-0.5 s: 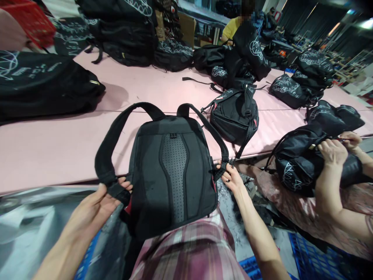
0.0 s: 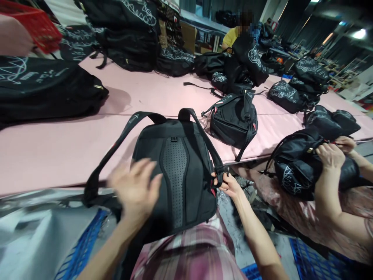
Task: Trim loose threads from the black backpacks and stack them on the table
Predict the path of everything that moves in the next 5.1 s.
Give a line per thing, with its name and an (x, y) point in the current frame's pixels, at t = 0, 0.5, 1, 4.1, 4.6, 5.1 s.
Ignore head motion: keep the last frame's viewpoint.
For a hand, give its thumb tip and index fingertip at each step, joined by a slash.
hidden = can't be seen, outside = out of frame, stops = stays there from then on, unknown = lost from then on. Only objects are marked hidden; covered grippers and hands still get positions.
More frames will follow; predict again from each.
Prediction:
black backpack with padded mesh back: (174, 174) (177, 173) (181, 171) (171, 181) stops
small black thread snips: (227, 172) (235, 173) (243, 174) (258, 209) (248, 206) (246, 207)
left hand: (166, 175)/(157, 163) (226, 170)/(231, 165) (230, 164)/(227, 168) unknown
right hand: (223, 174)/(214, 178) (224, 174)/(216, 184) (233, 171)/(232, 169) (249, 209)/(254, 218) (243, 209)/(249, 218) (237, 212)/(239, 212)

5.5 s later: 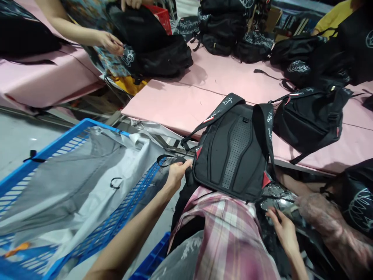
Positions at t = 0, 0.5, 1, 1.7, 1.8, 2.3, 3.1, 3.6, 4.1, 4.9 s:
black backpack with padded mesh back: (232, 149) (234, 149) (243, 152) (250, 154) (253, 155) (252, 153) (248, 150) stops
small black thread snips: (278, 215) (259, 208) (276, 206) (234, 206) (240, 206) (244, 204) (238, 203) (238, 178) (239, 158) (236, 163)
left hand: (192, 161)/(191, 165) (205, 164)/(204, 171) (222, 179)/(222, 182) unknown
right hand: (270, 212)/(268, 210) (250, 203)/(255, 205) (280, 208)/(276, 206) (234, 205)/(232, 207) (234, 203)/(232, 207) (236, 201)/(236, 212) (231, 202)/(232, 214) (226, 166)/(235, 155) (236, 162)/(236, 150) (234, 169)/(238, 158)

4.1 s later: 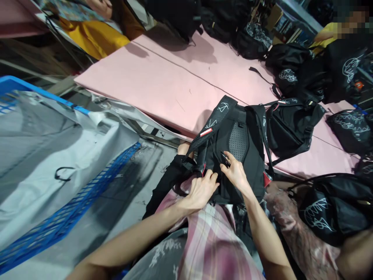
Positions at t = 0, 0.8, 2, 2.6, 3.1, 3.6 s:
black backpack with padded mesh back: (233, 152) (233, 152) (235, 153) (238, 155) (244, 159) (249, 168)
small black thread snips: (226, 159) (222, 165) (231, 164) (229, 169) (253, 171) (287, 174)
left hand: (217, 182)/(217, 176) (218, 193)/(215, 197) (219, 176)/(217, 182) (215, 174)/(218, 170) (230, 155)/(236, 157) (258, 163)/(251, 157)
right hand: (222, 164)/(223, 151) (219, 171)/(224, 160) (226, 168)/(227, 160) (226, 170)/(225, 164) (233, 177)/(238, 165) (273, 177)/(269, 164)

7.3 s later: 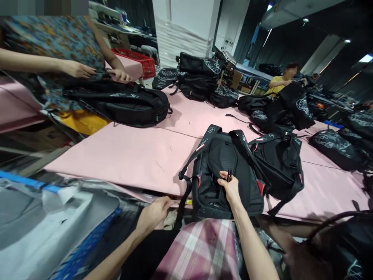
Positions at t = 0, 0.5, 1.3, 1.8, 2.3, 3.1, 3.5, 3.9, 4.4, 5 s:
black backpack with padded mesh back: (227, 173) (229, 175) (229, 174) (229, 181) (228, 182) (230, 182) (232, 185) (239, 199) (241, 197) (242, 198)
small black thread snips: (229, 175) (229, 176) (226, 178) (226, 191) (225, 190) (225, 189) (229, 192) (256, 213) (277, 228) (277, 268)
left hand: (171, 200)/(171, 205) (173, 167)/(172, 168) (212, 184)/(212, 187) (208, 196)/(208, 203) (209, 198)/(207, 191) (214, 200)/(214, 198) (218, 198)/(217, 200) (235, 220)/(235, 222) (237, 226)/(236, 227) (239, 222)/(234, 224)
right hand: (219, 180)/(221, 173) (219, 181)/(220, 173) (218, 183)/(218, 175) (219, 196)/(218, 191) (219, 196)/(218, 189) (220, 194)/(220, 187) (226, 196)/(225, 190) (248, 220)/(248, 211) (268, 226)/(265, 221) (278, 271)/(271, 262)

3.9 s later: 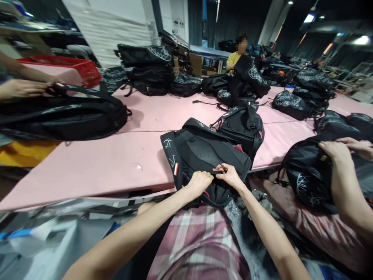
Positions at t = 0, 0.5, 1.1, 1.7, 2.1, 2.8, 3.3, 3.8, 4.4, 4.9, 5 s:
small black thread snips: (223, 168) (240, 172) (245, 198) (231, 200) (228, 193) hidden hidden hidden hidden hidden hidden
right hand: (218, 175)/(217, 169) (233, 173)/(233, 171) (245, 198)/(242, 196) (229, 200)/(230, 194) (228, 193)/(229, 190) (223, 191)/(226, 191) (224, 191)/(227, 190) (221, 194)/(225, 189) (225, 192)/(226, 192) (221, 195)/(224, 190) (220, 193)/(223, 189)

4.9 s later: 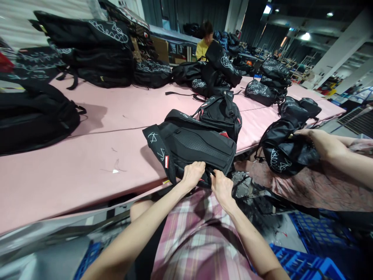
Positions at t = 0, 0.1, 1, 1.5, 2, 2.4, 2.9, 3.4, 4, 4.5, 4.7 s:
small white paper scrap: (115, 171) (115, 171) (115, 171) (115, 171) (115, 171) (115, 171) (115, 171) (115, 171) (134, 179) (156, 188) hidden
left hand: (203, 168)/(203, 169) (203, 168)/(203, 169) (203, 168)/(202, 170) (202, 169)/(202, 171) (186, 166)/(189, 167) (189, 170)/(192, 172) (188, 168)/(191, 171) (130, 185)/(134, 187) (109, 171)/(109, 174) (151, 184)/(154, 188) (182, 178)/(184, 183)
right hand: (213, 176)/(215, 172) (212, 175)/(214, 172) (215, 174)/(215, 169) (215, 174)/(215, 170) (206, 175)/(205, 171) (202, 175)/(201, 171) (200, 173)/(200, 169) (198, 184)/(197, 178) (151, 191)/(144, 187) (156, 184)/(153, 187) (183, 178)/(182, 181)

